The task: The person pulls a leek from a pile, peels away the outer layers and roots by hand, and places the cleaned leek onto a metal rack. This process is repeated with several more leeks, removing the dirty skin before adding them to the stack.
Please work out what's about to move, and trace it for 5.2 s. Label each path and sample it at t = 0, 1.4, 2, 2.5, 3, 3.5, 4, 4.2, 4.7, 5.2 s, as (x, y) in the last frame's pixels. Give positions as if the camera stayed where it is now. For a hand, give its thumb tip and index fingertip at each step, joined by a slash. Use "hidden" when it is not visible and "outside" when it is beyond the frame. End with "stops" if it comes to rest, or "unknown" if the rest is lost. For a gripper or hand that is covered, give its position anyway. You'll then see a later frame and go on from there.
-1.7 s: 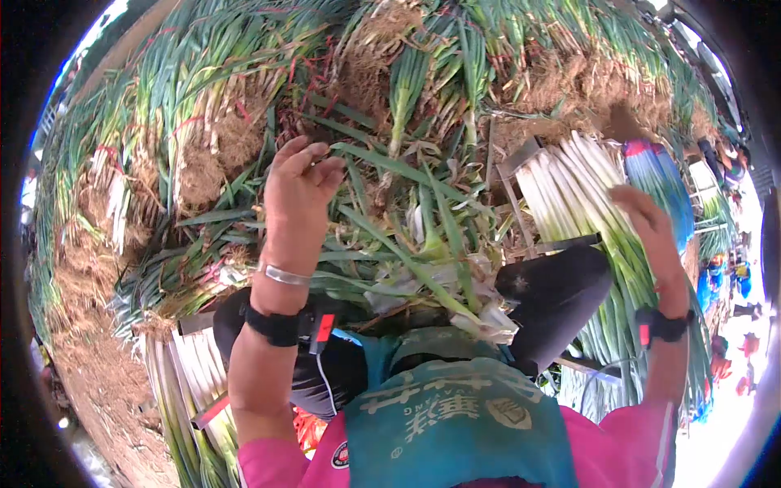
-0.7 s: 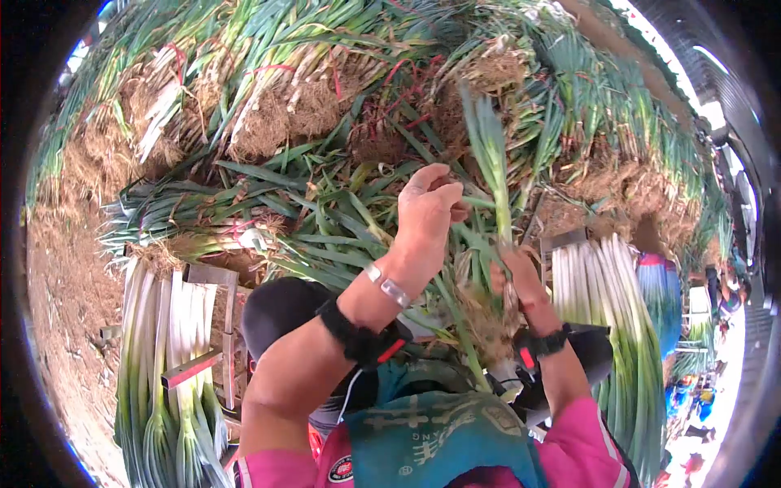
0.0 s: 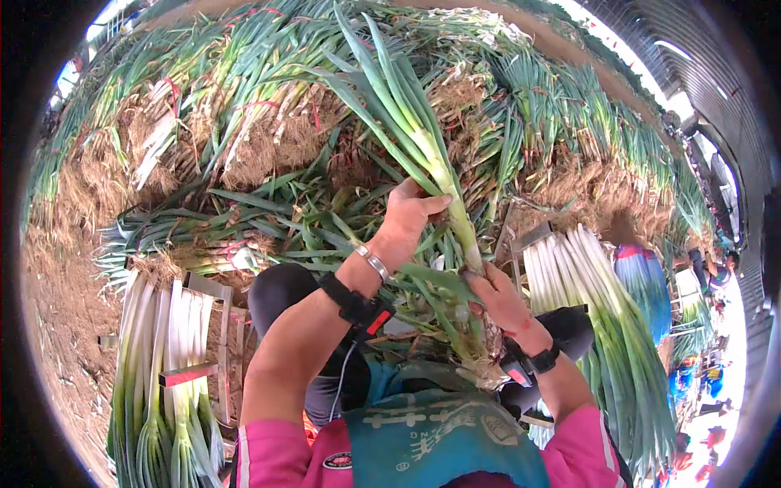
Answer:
leek with white stalk and green leaves: (455, 207) (411, 194) (405, 197) (408, 220) (378, 170) (361, 193) (341, 219) (349, 221) (359, 232) (276, 201)
left hand: (449, 197)/(446, 184) (397, 145)/(392, 135) (406, 164)/(398, 154) (428, 186)/(430, 173) (339, 97)/(372, 96) (315, 112)/(335, 124) (259, 133)/(272, 134) (269, 137)/(279, 141) (285, 148)/(290, 151) (218, 153)/(228, 151)
right hand: (471, 279)/(465, 275) (449, 230)/(437, 221) (413, 192)/(397, 204) (402, 218)/(393, 224) (464, 206)/(459, 206) (444, 225)/(437, 236) (503, 326)/(507, 343) (514, 336)/(515, 356) (521, 363)/(524, 378) (563, 341)/(553, 348)

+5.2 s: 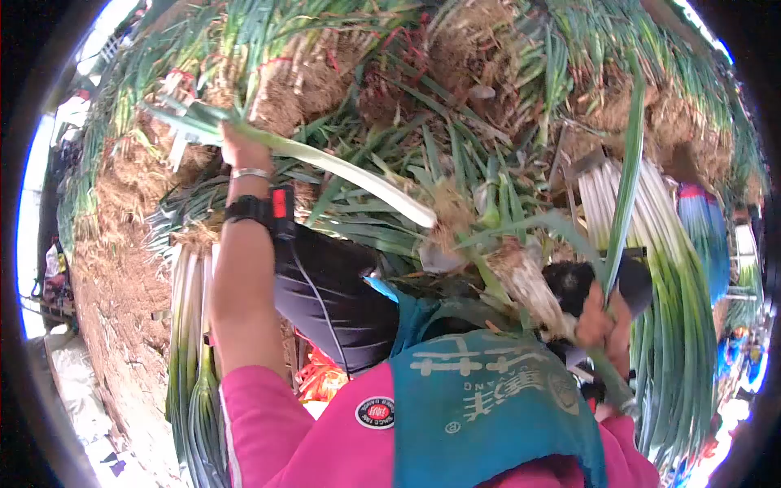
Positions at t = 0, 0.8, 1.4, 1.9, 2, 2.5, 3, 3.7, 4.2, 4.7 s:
leek with white stalk and green leaves: (297, 150) (389, 100) (374, 101) (302, 132) (293, 134) (315, 65) (445, 3) (720, 236) (692, 262) (691, 258)
left hand: (223, 122)/(235, 117) (346, 34)/(360, 21) (367, 49)/(358, 38) (255, 87)/(255, 97) (232, 96)/(237, 102) (280, 43)/(283, 22) (380, 30)/(407, 19) (515, 180)/(518, 187) (535, 189)/(531, 196) (528, 195)/(529, 202)
right hand: (611, 293)/(598, 302) (408, 123)/(410, 101) (397, 137)/(399, 121) (504, 297)/(503, 283) (528, 289)/(530, 282) (426, 160)/(407, 161) outside (712, 235)/(713, 209) (674, 269)/(681, 251) (673, 281)/(683, 257)

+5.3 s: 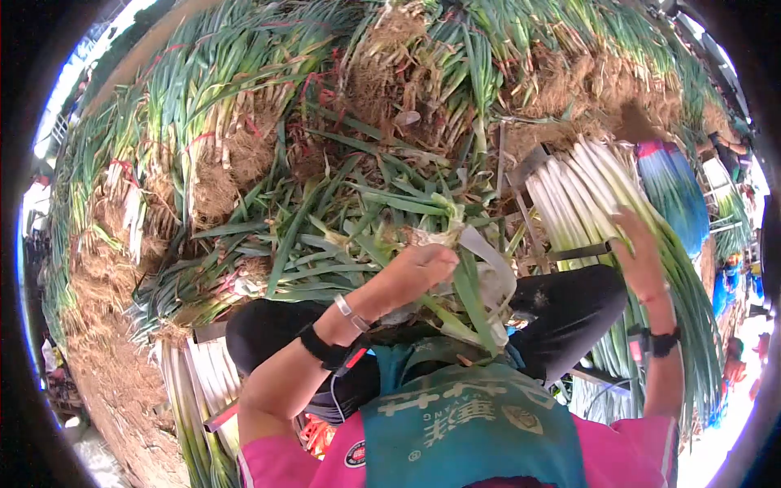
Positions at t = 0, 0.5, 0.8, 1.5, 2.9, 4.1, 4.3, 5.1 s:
leek with white stalk and green leaves: hidden hidden (433, 122) (409, 106) (361, 233) (366, 209) (359, 228) (294, 213)
left hand: (452, 265)/(458, 267) (409, 231)/(421, 226) (357, 197)/(373, 194) (331, 142)/(347, 144) (354, 232)/(358, 229) (308, 302)/(307, 290) (299, 291)/(291, 275) (251, 163)/(277, 148)
right hand: (618, 244)/(617, 217) (420, 152)/(415, 156) (432, 142)/(431, 143) (411, 127)/(413, 129) (453, 334)/(447, 306) (404, 259)/(407, 255) (435, 310)/(433, 288) (297, 210)/(306, 188)

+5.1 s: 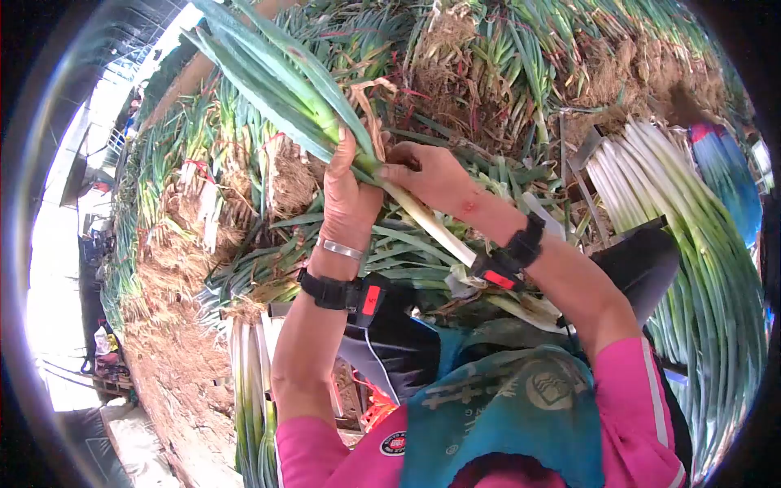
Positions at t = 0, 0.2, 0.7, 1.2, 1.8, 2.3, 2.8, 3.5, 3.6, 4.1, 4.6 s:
leek with white stalk and green leaves: (378, 174) (370, 176) (321, 198) (325, 192) (363, 174) (369, 170) (355, 178) (306, 194) (312, 192) (318, 181) (299, 203)
left hand: (343, 129)/(363, 121) (332, 130)/(354, 121) (263, 157)/(287, 144) (278, 151)/(294, 143) (341, 131)/(346, 120) (357, 127)/(348, 116) (349, 126)/(331, 127) (237, 171)/(252, 168) (239, 167)/(252, 165) (239, 161)/(261, 152) (215, 191)/(246, 181)
right hand: (382, 169)/(387, 156) (381, 171)/(385, 163) (424, 240)/(433, 247) (487, 228)/(492, 215) (368, 178)/(364, 153) (373, 174)/(366, 157) (434, 250)/(438, 237) (496, 282)/(492, 266) (495, 279)/(492, 264) (501, 284)/(504, 273) (489, 242)/(483, 223)

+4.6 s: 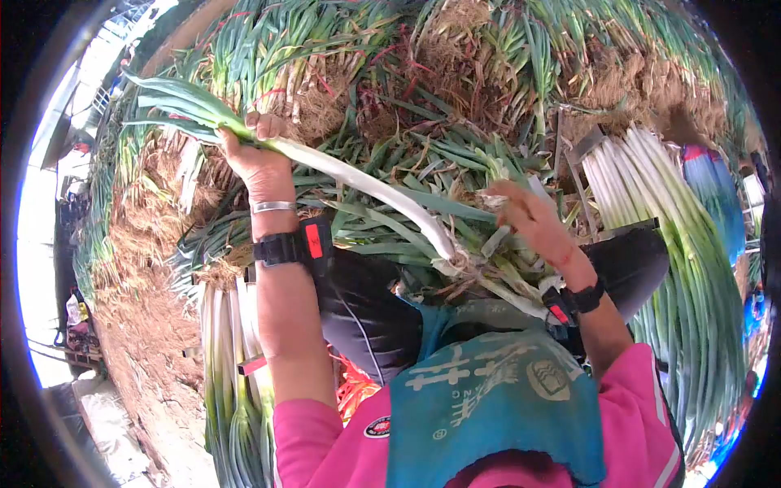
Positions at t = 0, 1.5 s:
leek with white stalk and green leaves: (299, 152) (358, 154)
left hand: (207, 131)/(244, 123) (304, 82)/(323, 87)
right hand: (500, 214)/(494, 195) (471, 235)/(471, 231)

